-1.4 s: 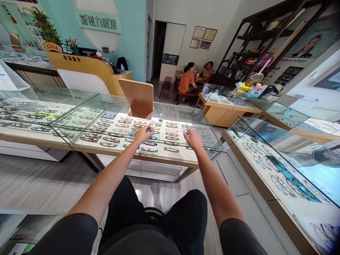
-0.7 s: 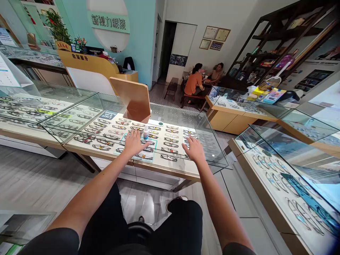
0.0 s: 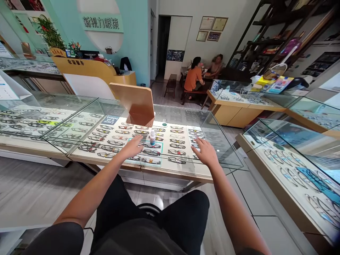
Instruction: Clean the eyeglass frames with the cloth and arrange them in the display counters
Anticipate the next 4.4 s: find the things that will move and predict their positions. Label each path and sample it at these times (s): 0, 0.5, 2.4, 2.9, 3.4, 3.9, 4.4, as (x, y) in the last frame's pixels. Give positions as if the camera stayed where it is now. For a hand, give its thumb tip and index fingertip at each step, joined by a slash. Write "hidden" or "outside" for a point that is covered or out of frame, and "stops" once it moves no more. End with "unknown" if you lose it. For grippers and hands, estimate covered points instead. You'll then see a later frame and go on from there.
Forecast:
small spray bottle: (152, 138) (152, 138) (152, 138) (152, 138) (152, 138) (152, 138) (136, 133)
wooden tabletop mirror: (135, 104) (136, 103) (72, 98) (76, 102) (80, 107) stops
left hand: (143, 146)/(144, 137) (157, 122)/(144, 116) (99, 113)/(79, 107) unknown
right hand: (193, 146)/(194, 141) (194, 146)/(195, 141) (195, 146)/(196, 142) (194, 146)/(195, 140) (202, 146)/(203, 138) (177, 132)/(174, 129) (173, 166)/(172, 166)

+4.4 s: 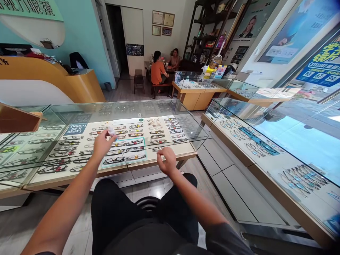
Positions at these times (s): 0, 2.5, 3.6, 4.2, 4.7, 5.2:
small spray bottle: (112, 133) (83, 132) (79, 134) (80, 134) (84, 133) (85, 133)
hinged glass display case door: (165, 153) (178, 176) (169, 175) stops
dark-rimmed eyeglass frames: (180, 140) (180, 140) (178, 138) (178, 138) (170, 166) (173, 146)
left hand: (117, 135)/(113, 134) (91, 137)/(87, 134) (94, 137)/(83, 132) (95, 136)/(84, 132) (86, 133)/(68, 127) (147, 130)/(149, 127)
right hand: (156, 153)/(155, 154) (224, 176)/(224, 177) (181, 140)/(180, 140) (177, 140)/(180, 139) (174, 165)/(173, 166) (178, 144)/(176, 147)

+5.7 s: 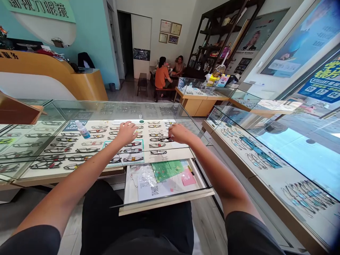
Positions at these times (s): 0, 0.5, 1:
left hand: (137, 132)/(138, 130) (124, 130)/(126, 131) (115, 142)/(111, 153)

